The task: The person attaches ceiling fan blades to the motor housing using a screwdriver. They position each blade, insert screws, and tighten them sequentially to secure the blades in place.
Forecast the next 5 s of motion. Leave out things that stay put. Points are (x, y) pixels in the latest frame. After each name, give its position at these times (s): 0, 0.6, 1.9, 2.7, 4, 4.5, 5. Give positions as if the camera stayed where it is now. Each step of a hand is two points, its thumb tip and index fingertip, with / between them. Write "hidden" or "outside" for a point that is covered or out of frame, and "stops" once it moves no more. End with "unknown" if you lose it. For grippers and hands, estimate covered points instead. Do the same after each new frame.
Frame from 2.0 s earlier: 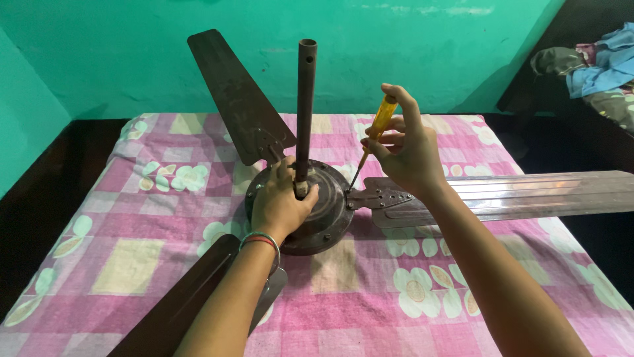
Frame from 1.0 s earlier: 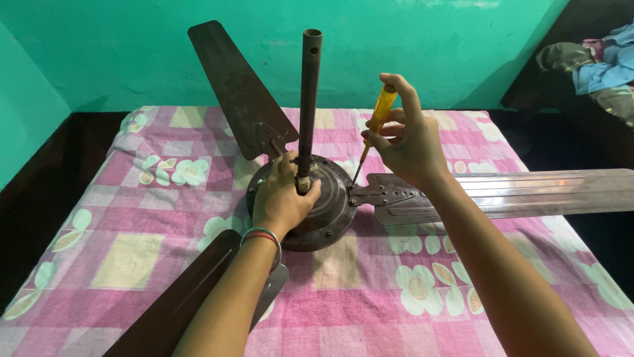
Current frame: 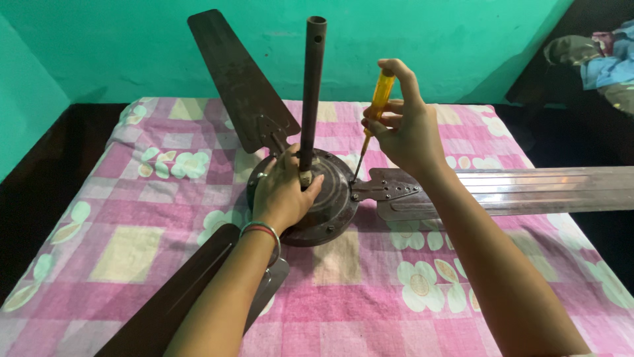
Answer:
yellow-handled screwdriver: (373, 117) (377, 144) (346, 169) (343, 170) (330, 163) (301, 162) (298, 161)
left hand: (320, 176)/(297, 143) (325, 203)/(286, 150) (306, 225)/(287, 157) (288, 252)/(263, 184) (283, 254)/(252, 193) unknown
right hand: (366, 118)/(384, 62) (367, 155)/(405, 88) (341, 175)/(353, 112) (339, 174)/(350, 111) (325, 166)/(324, 99) (302, 169)/(317, 100) (299, 167)/(313, 98)

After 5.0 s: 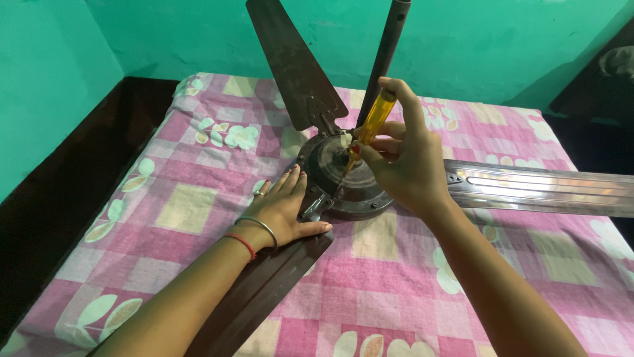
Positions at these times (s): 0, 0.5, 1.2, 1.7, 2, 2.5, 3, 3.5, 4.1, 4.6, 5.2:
yellow-handled screwdriver: (363, 140) (361, 139) (353, 138) (345, 129) (340, 127) (337, 127) (328, 123) (330, 103) (312, 98) stops
left hand: (328, 229)/(301, 172) (328, 230)/(300, 173) (323, 232)/(286, 166) (324, 231)/(291, 160) stops
right hand: (361, 146)/(388, 81) (360, 146)/(385, 78) (347, 144)/(368, 79) (330, 131)/(359, 76) (324, 130)/(354, 72) (323, 130)/(347, 72) (329, 127)/(331, 66) (324, 111)/(344, 47) (306, 99)/(324, 41) (314, 103)/(325, 40) (313, 104)/(328, 46)

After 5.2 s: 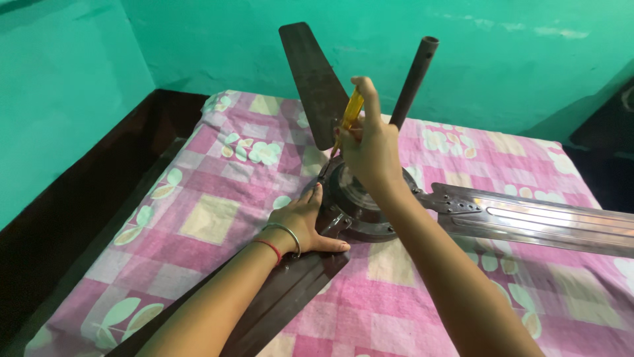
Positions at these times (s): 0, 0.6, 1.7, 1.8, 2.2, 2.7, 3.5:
yellow-handled screwdriver: (344, 127) (432, 217) (430, 294) stops
brown three-blade ceiling fan: (365, 198) (370, 200) (373, 205) stops
left hand: (344, 254)/(313, 181) (344, 254)/(317, 193) (302, 260)/(311, 193) (305, 261)/(308, 195) (336, 183)/(341, 234) (372, 173)/(345, 234) (382, 186)/(372, 184)
right hand: (341, 130)/(360, 79) (428, 223)/(433, 205) (472, 287)/(461, 247) (473, 280)/(460, 242) (447, 213)/(438, 229) (484, 189)/(483, 255) (481, 195)/(472, 250)

